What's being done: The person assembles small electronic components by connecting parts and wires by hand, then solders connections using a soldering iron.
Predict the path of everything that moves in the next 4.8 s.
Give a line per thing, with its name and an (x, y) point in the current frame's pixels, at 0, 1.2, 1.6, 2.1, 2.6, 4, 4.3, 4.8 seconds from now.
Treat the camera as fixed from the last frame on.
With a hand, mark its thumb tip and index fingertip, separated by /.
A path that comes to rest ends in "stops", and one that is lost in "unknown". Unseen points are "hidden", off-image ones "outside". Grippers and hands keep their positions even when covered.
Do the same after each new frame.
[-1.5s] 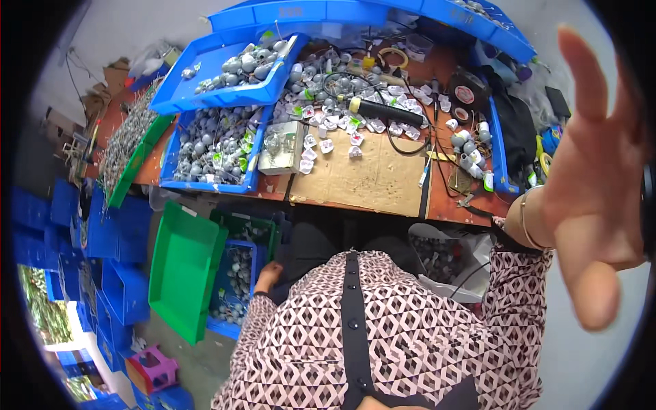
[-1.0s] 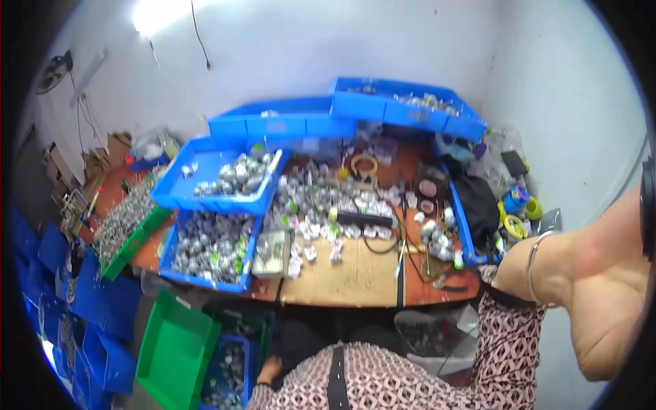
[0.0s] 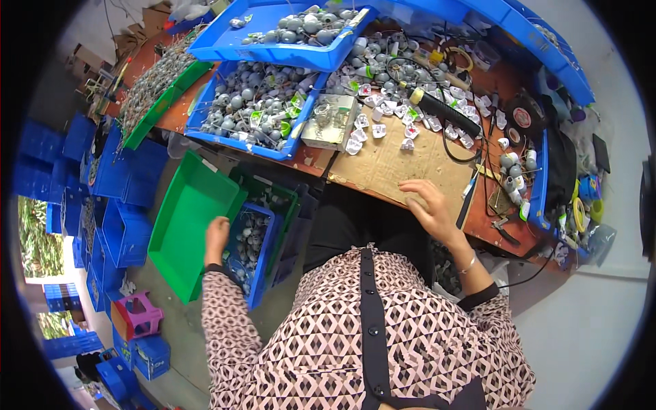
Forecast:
left hand: (231, 223)/(232, 220) (212, 200)/(200, 189) (245, 228)/(238, 221) (265, 236)/(260, 230) (296, 235)/(296, 226) (274, 232)/(276, 230) (207, 202)/(206, 197) (250, 136)/(249, 127)
right hand: (413, 201)/(409, 188) (288, 166)/(277, 142) (311, 186)/(300, 162) (372, 166)/(363, 151) (397, 149)/(388, 132) (397, 86)/(398, 80) (406, 95)/(408, 86) (407, 96)/(409, 86)

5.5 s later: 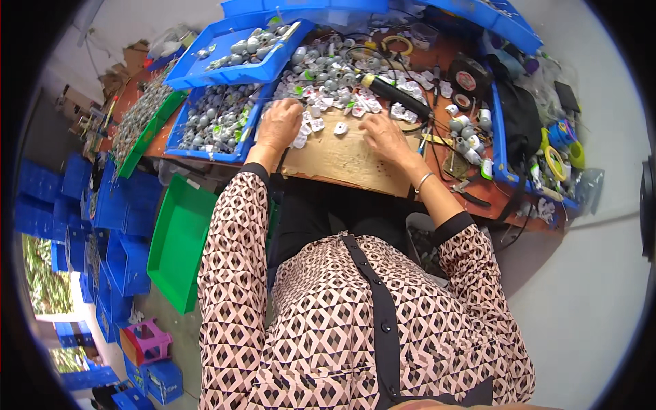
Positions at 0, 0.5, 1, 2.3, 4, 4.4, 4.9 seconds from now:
gray bulb-shaped housing with wire: hidden hidden (354, 106) (369, 127) (337, 140) stops
gray bulb part with circuit board: hidden hidden hidden (391, 142) (371, 142) stops
left hand: (306, 117)/(306, 112) (359, 144)/(360, 140) (339, 154)/(341, 147) (344, 146)/(347, 138) (341, 157)/(344, 130) (334, 129)/(334, 113) (278, 120)/(274, 108)
right hand: (372, 137)/(368, 130) (382, 152)/(377, 144) (361, 103)/(356, 99) (397, 152)/(404, 137) (388, 149)/(387, 138) (308, 175)/(305, 173) (241, 196)/(241, 200)

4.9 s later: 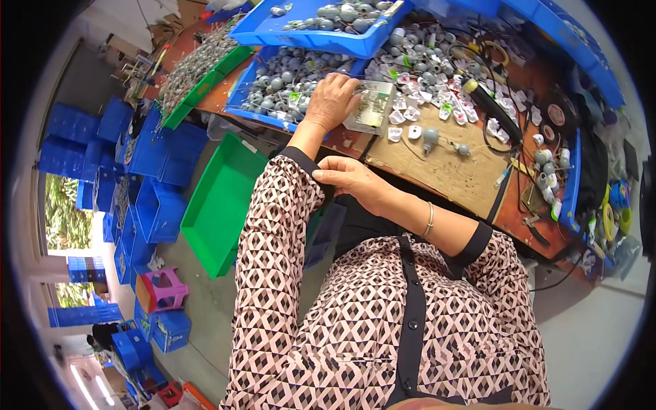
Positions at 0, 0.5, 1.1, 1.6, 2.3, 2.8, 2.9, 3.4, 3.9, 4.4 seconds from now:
left hand: (364, 97)/(363, 84) (360, 77)/(358, 65) (341, 67)/(338, 63) (404, 100)/(407, 93) (435, 141)/(437, 126) (434, 144)/(437, 129) (434, 145)/(438, 130) (431, 145)/(439, 130) (374, 127)/(380, 117) (379, 145)/(386, 133)
right hand: (320, 174)/(316, 177) (266, 170)/(263, 163) (314, 206)/(317, 200) (429, 186)/(426, 178) (498, 150)/(501, 150) (460, 157)/(466, 143) (462, 158)/(468, 144) (466, 157)/(473, 149) (411, 143)/(403, 135) (404, 130)/(409, 124)

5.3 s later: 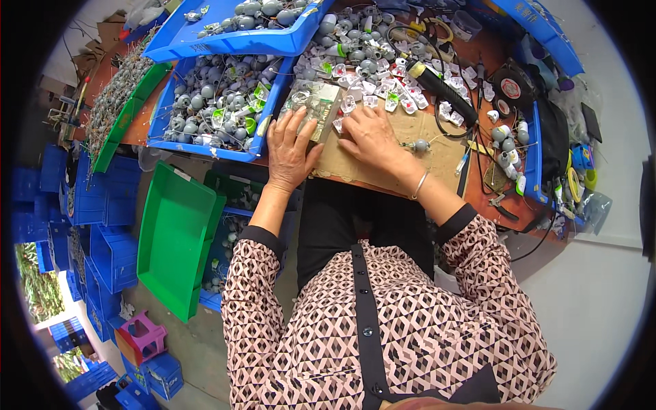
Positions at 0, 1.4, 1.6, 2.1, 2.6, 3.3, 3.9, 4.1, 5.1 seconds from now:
gray bulb part with circuit board: (420, 146) (420, 146) (420, 146) (420, 146) (420, 146) (420, 146) (420, 146) (420, 146) (404, 144)
left hand: (324, 145)/(319, 121) (335, 139)/(330, 115) (336, 139)/(331, 115) unknown
right hand: (349, 133)/(353, 124) (341, 110)/(339, 102) (342, 110)/(339, 100) (340, 108)/(341, 98) (345, 107)/(345, 98) (408, 126)/(412, 124) (444, 117)/(444, 108) (450, 145)/(451, 139) (399, 153)/(397, 146)

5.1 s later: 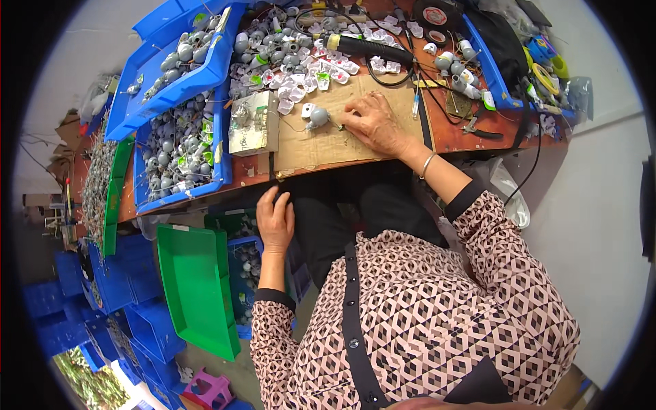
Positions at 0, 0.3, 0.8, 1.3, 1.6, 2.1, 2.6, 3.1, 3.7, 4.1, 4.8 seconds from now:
gray bulb-shaped housing with wire: (319, 116) (319, 116) (319, 116) (319, 116) (319, 116) (340, 115) (326, 128) (324, 138) stops
gray bulb part with circuit board: (352, 118) (355, 119) (359, 120) (362, 120) (363, 121) (369, 121) (363, 130) (358, 139) (364, 128) stops
left hand: (294, 205)/(292, 194) (293, 200)/(290, 188) (288, 203)/(284, 194) (286, 206)/(284, 198) (286, 208)/(283, 200) (282, 207)/(278, 198) (296, 177)/(294, 166) (335, 143)/(332, 120) (331, 144)/(326, 122) unknown
right hand: (355, 129)/(350, 123) (361, 134)/(353, 126) (277, 117)/(286, 116) (342, 113)/(341, 97) (371, 131)/(369, 114) (368, 124)/(361, 103) (335, 121)/(334, 109) (391, 137)/(386, 121) (383, 133)/(381, 125) (389, 133)/(385, 124) (388, 125)/(392, 121)

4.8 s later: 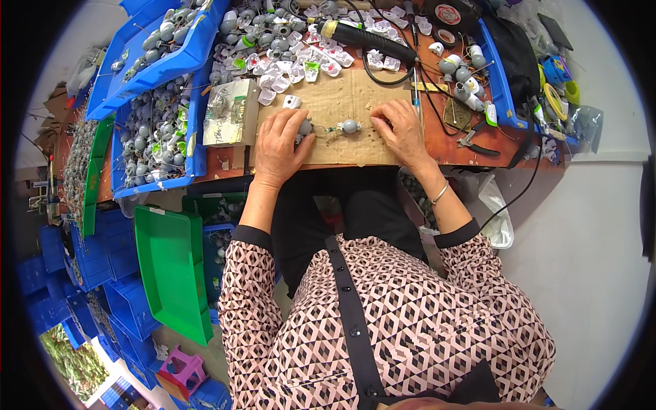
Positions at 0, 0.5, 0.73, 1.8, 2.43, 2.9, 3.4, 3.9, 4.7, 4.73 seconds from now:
gray bulb part with circuit board: (350, 126) (350, 126) (350, 126) (348, 120) (351, 129) (351, 131) (346, 108) (351, 106) (323, 116) (323, 116)
left hand: (315, 136)/(310, 112) (315, 135)/(306, 111) (313, 134)/(306, 113) (311, 131)/(304, 112) (310, 130)/(305, 113) (307, 128)/(302, 109) (301, 128)/(308, 110) (296, 123)/(295, 108) (305, 126)/(296, 105) (306, 127)/(298, 105)
right hand: (378, 121)/(382, 117) (380, 116)/(389, 114) (381, 117)/(388, 114) (355, 123)/(355, 113) (354, 125)/(358, 112) (350, 138)/(350, 121) (351, 109)/(349, 103) (356, 107)/(355, 100) (321, 130)/(324, 107) (322, 130)/(325, 106)

